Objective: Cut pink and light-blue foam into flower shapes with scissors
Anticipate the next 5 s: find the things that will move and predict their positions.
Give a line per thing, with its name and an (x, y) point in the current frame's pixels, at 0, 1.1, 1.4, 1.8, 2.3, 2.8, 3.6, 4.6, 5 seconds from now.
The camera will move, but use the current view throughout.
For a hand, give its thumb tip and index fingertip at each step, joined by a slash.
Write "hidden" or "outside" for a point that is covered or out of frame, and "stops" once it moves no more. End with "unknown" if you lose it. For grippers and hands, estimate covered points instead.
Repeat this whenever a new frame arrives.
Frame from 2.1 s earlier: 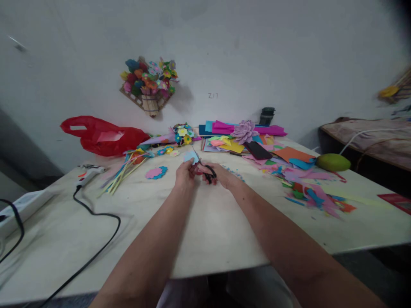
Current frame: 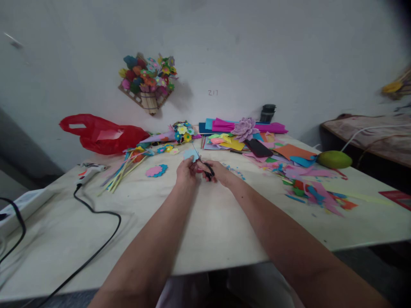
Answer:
left hand: (194, 157)/(192, 154) (193, 158)/(192, 155) (192, 158)/(192, 155) (193, 158)/(192, 155) (193, 159)/(193, 156) (193, 159)/(192, 156) (194, 158)/(193, 155) (198, 157)/(197, 162) (200, 158)/(196, 162)

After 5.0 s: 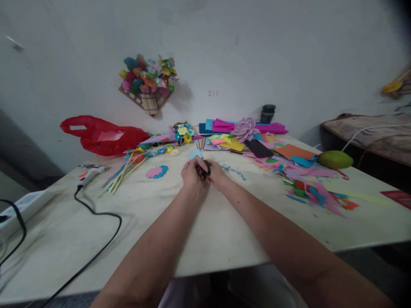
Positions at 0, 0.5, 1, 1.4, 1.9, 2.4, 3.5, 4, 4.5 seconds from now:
black-handled scissors: (203, 161) (203, 161) (203, 161) (212, 157) (220, 152) (216, 152) (208, 163) (205, 164) (203, 165)
light-blue foam flower: (196, 156) (196, 156) (196, 156) (195, 156) (201, 158) (204, 163) (192, 156) stops
left hand: (200, 158)/(196, 163) (199, 158)/(196, 164) (200, 159)/(196, 165) (196, 156)/(193, 158) (203, 159)/(200, 159) (207, 165)/(205, 163) (194, 158)/(190, 157) stops
right hand: (196, 159)/(200, 167) (196, 159)/(199, 167) (193, 161)/(199, 167) (204, 156)/(208, 160) (209, 154)/(215, 152) (208, 160)/(212, 155) (204, 166)/(209, 172) (203, 170)/(207, 176) (201, 170)/(205, 175)

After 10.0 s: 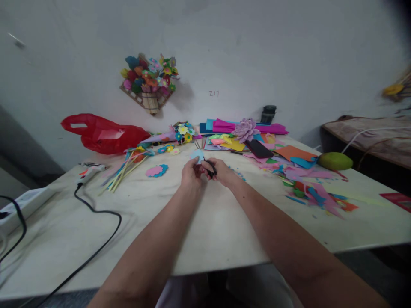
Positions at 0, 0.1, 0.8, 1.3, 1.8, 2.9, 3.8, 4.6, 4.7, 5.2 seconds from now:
black-handled scissors: (205, 160) (205, 160) (205, 160) (219, 152) (216, 153) (207, 161) (202, 161) stops
light-blue foam flower: (197, 157) (197, 157) (196, 156) (205, 163) (204, 162) (192, 156) stops
left hand: (199, 157)/(199, 159) (199, 158)/(199, 160) (196, 159)/(193, 160) (206, 164)/(203, 162) (205, 164)/(203, 162) (193, 158)/(191, 157) stops
right hand: (199, 164)/(204, 168) (198, 163)/(204, 168) (197, 165)/(202, 165) (209, 156)/(214, 154) (208, 159)/(212, 155) (201, 165)/(204, 170) (199, 167)/(201, 172) stops

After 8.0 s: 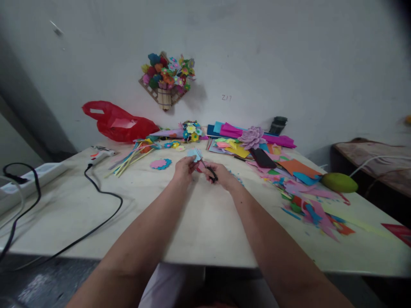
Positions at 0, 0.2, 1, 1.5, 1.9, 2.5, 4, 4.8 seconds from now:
black-handled scissors: (203, 163) (203, 163) (206, 162) (206, 162) (207, 161) (206, 161) (226, 156) (220, 157)
light-blue foam flower: (194, 155) (194, 155) (198, 156) (200, 157) (202, 156) (201, 155) (206, 163) (207, 167)
left hand: (196, 157)/(194, 156) (195, 157)/(194, 155) (197, 158)/(196, 156) (200, 159)/(197, 159) (201, 158)/(199, 161) (201, 159)/(200, 162) (205, 164)/(203, 161) (207, 166)/(204, 165)
right hand: (199, 170)/(202, 172) (199, 170)/(203, 172) (201, 167)/(204, 170) (202, 163)/(205, 170) (202, 161)/(204, 168) (201, 160)/(203, 168) (217, 157)/(221, 157) (211, 160)/(216, 158)

